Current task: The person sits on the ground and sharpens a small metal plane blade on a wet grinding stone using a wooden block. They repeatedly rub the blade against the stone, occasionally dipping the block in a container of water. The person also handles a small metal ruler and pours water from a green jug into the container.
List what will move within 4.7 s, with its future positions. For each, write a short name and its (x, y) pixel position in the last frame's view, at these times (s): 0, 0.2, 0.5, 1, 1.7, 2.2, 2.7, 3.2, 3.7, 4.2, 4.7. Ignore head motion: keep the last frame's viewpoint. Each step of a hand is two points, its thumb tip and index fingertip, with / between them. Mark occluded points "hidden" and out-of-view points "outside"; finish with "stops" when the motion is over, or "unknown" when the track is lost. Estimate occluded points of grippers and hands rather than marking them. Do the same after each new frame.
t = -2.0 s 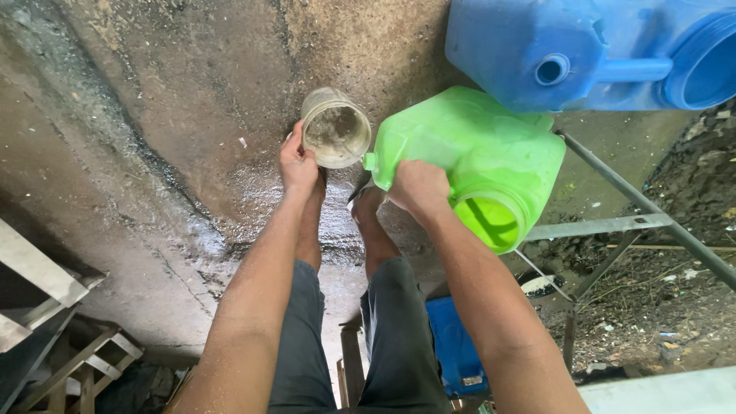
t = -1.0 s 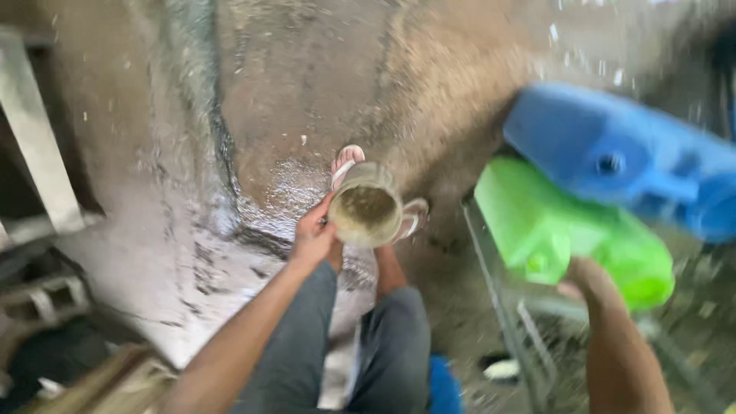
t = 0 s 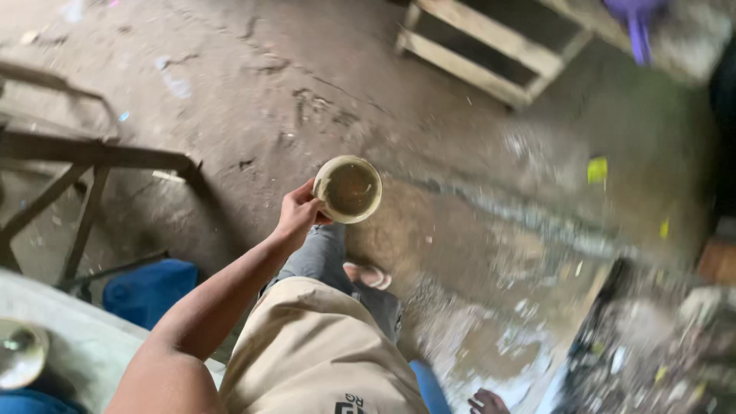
round translucent plastic container: (347, 190) (262, 157) (160, 131) (12, 44) outside outside outside outside outside outside outside
left hand: (324, 202)/(331, 179) (240, 177)/(239, 152) (143, 153)/(135, 133) outside outside outside outside outside outside outside outside
right hand: (474, 356)/(465, 358) (440, 270)/(435, 276) (358, 161)/(359, 169) (236, 4)/(244, 15) outside outside outside outside outside outside outside

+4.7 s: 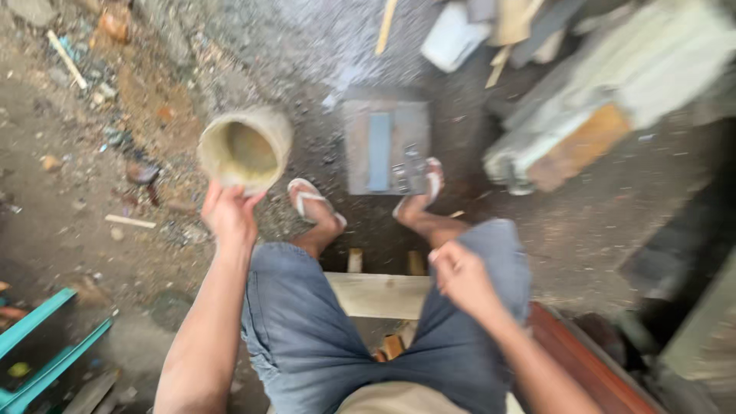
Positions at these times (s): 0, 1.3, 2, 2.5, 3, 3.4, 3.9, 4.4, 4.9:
round translucent plastic container: (245, 149) (279, 131) (276, 121) stops
brown wooden block: (578, 147) (578, 147) (578, 147) (578, 147) (578, 147) (588, 139) (591, 138) (563, 185) (567, 192)
gray rectangular sharpening stone: (378, 152) (378, 152) (378, 152) (378, 152) (378, 152) (378, 152) (378, 152) (380, 153) (390, 182)
left hand: (241, 182)/(227, 154) (278, 143)/(287, 140) (281, 103)/(287, 101) (354, 118)/(365, 126) (344, 124)/(343, 125) (388, 186)/(388, 149) (360, 211)/(358, 202) (403, 133)/(368, 121) (395, 191)/(380, 167)
right hand: (435, 254)/(436, 266) (520, 207)/(509, 214) (400, 171)/(391, 169) (383, 124)/(362, 127) (462, 60)/(471, 49) (582, 118)/(627, 135) (583, 118)/(608, 138) (562, 188)/(564, 181) (564, 192)/(563, 179)

